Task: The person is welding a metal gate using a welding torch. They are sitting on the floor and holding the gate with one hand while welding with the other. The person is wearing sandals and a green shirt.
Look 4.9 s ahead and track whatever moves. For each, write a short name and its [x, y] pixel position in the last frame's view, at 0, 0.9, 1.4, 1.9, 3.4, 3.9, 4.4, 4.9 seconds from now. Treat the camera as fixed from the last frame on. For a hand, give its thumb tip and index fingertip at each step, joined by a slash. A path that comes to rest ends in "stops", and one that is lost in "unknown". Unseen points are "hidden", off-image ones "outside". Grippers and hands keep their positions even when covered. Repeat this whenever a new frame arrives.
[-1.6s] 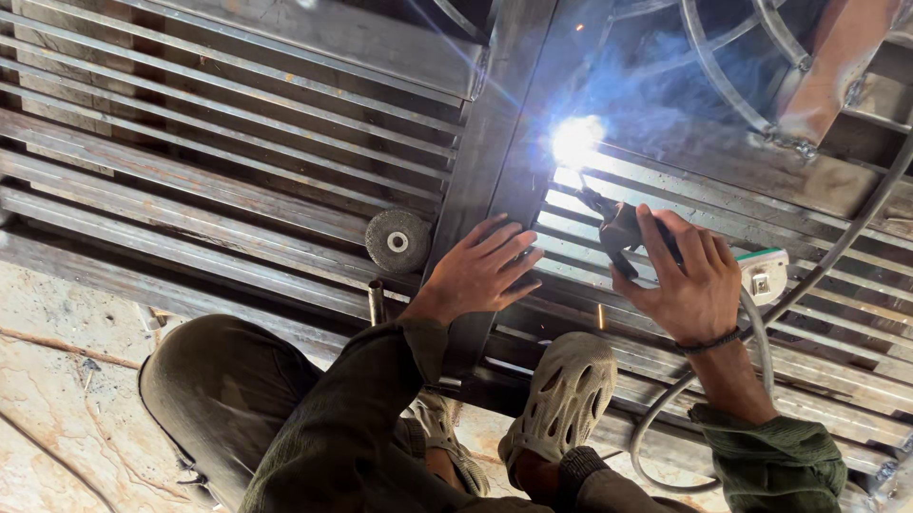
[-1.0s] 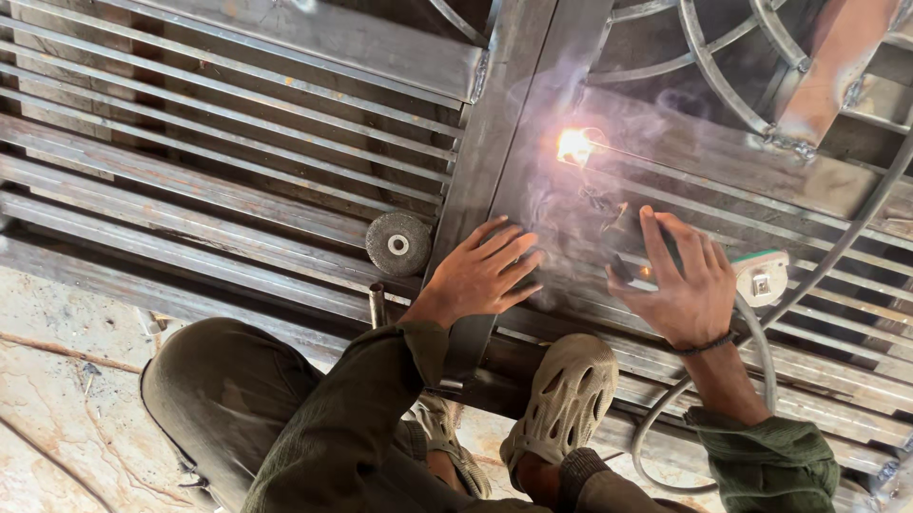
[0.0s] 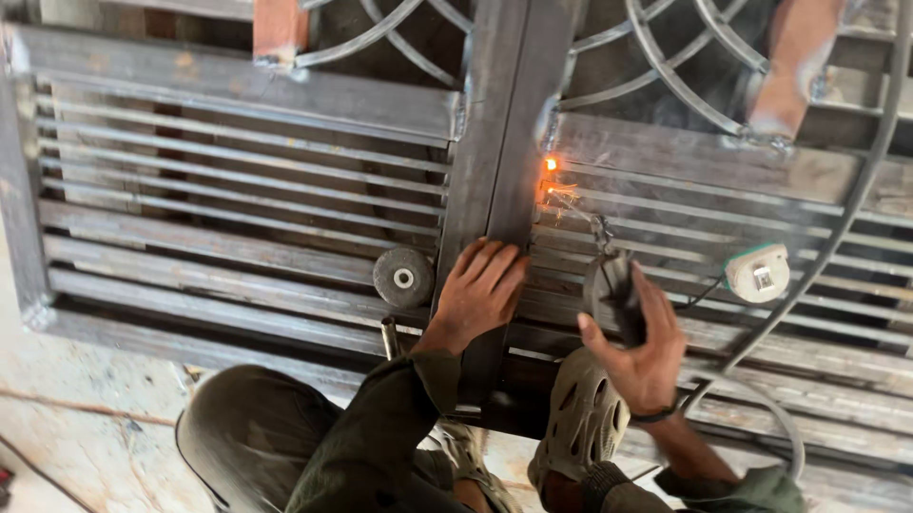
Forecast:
black welding electrode holder: [615, 289] [582, 288] [583, 283] [586, 283] [578, 283] [576, 277] [578, 283] [578, 286]
left hand: [517, 280]/[524, 257] [502, 253]/[493, 228] stops
right hand: [580, 319]/[636, 265] [549, 309]/[599, 260] [548, 311]/[603, 258] [550, 310]/[606, 262] [547, 307]/[599, 258] [545, 303]/[596, 253] [546, 309]/[597, 258] [547, 303]/[575, 270]

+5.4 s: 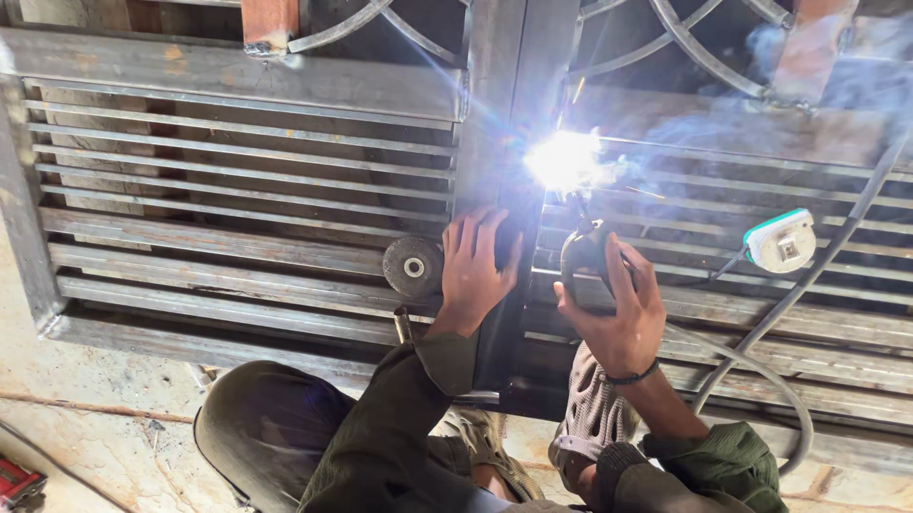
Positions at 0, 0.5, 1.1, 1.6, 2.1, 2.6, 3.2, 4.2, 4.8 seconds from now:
right hand: [561, 290]/[609, 236] [560, 290]/[610, 235] [560, 292]/[610, 235] [562, 291]/[614, 237] [564, 287]/[617, 228] [575, 280]/[631, 223] [568, 284]/[621, 227] [572, 288]/[617, 231] [563, 284]/[616, 224]

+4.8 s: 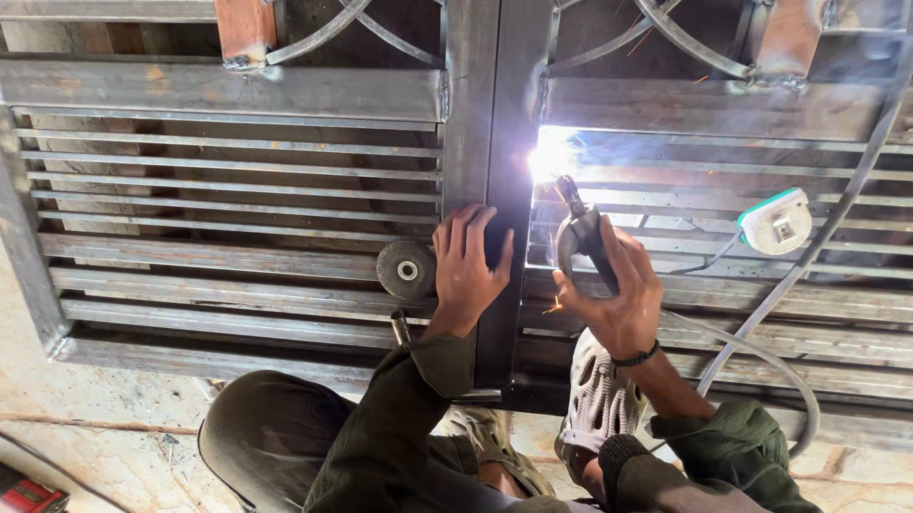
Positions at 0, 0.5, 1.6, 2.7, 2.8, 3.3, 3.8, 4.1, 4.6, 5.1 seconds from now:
black welding electrode holder: [585, 247] [588, 249] [585, 243] [582, 242] [581, 243] [592, 259] [583, 262] [583, 267] [578, 257] [579, 260]
right hand: [556, 278]/[605, 215] [560, 277]/[612, 218] [555, 274]/[604, 213] [554, 271]/[602, 209] [556, 274]/[601, 212] [559, 289]/[616, 235] [551, 288]/[600, 227] [553, 291]/[604, 233] [550, 287]/[599, 228] [550, 288]/[598, 226]

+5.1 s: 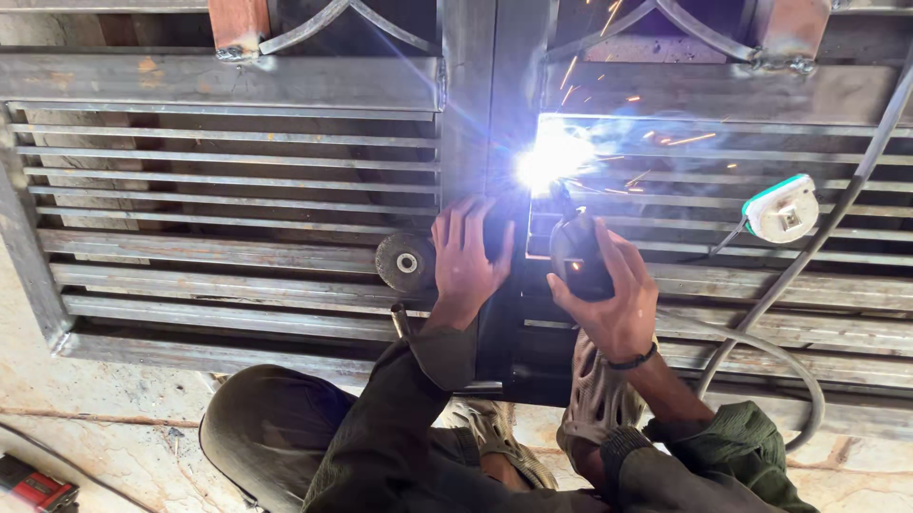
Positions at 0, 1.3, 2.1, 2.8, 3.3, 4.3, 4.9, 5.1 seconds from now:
left hand: [507, 225]/[489, 199] [508, 224]/[489, 199] [507, 223]/[490, 199] [506, 226]/[489, 198] [508, 224]/[490, 197] [479, 228]/[480, 195] stops
right hand: [550, 279]/[599, 215] [551, 280]/[597, 216] [550, 279]/[604, 219] [550, 278]/[592, 214] [557, 287]/[608, 233] [546, 288]/[592, 231] stops

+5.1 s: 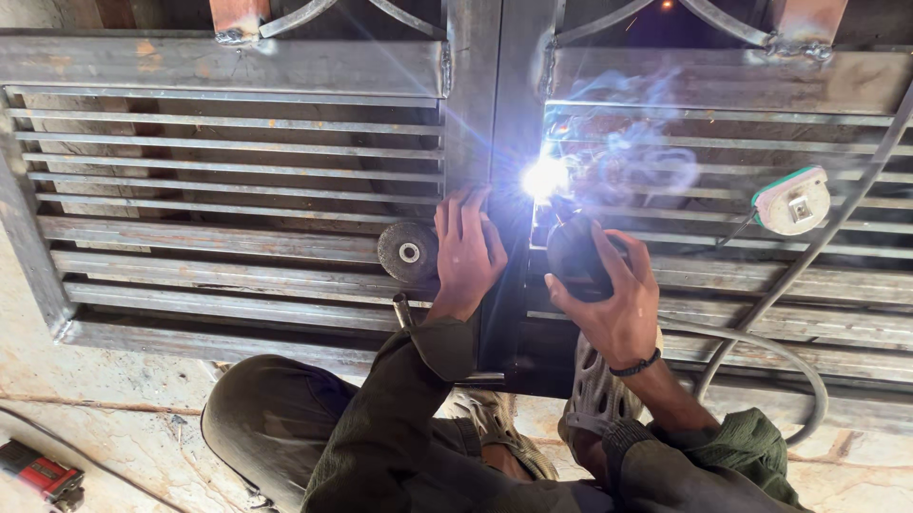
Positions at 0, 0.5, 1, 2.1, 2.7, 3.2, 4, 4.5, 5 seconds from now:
black welding electrode holder: [576, 252] [576, 254] [574, 251] [578, 250] [578, 251] [577, 249] [595, 290] [607, 286] [622, 294]
right hand: [550, 283]/[595, 225] [547, 282]/[591, 223] [547, 283]/[591, 222] [553, 282]/[596, 226] [553, 281]/[598, 224] [548, 279]/[594, 222] [604, 293]/[604, 264] [596, 321]/[594, 281] [598, 324]/[601, 291]

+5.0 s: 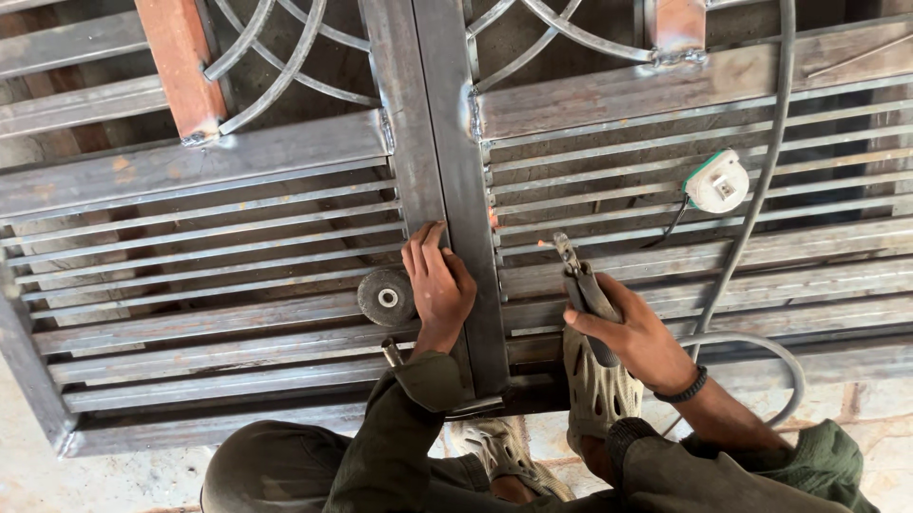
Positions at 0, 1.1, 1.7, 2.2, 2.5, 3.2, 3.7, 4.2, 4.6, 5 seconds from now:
black welding electrode holder: [588, 296] [547, 298] [544, 296] [537, 285] [535, 285] stops
right hand: [573, 329]/[569, 298] [532, 335]/[560, 267] [525, 332]/[554, 268] [520, 314]/[541, 247] [518, 313]/[534, 252] [515, 313]/[537, 255] [514, 316]/[537, 247] [517, 316]/[549, 252] stops

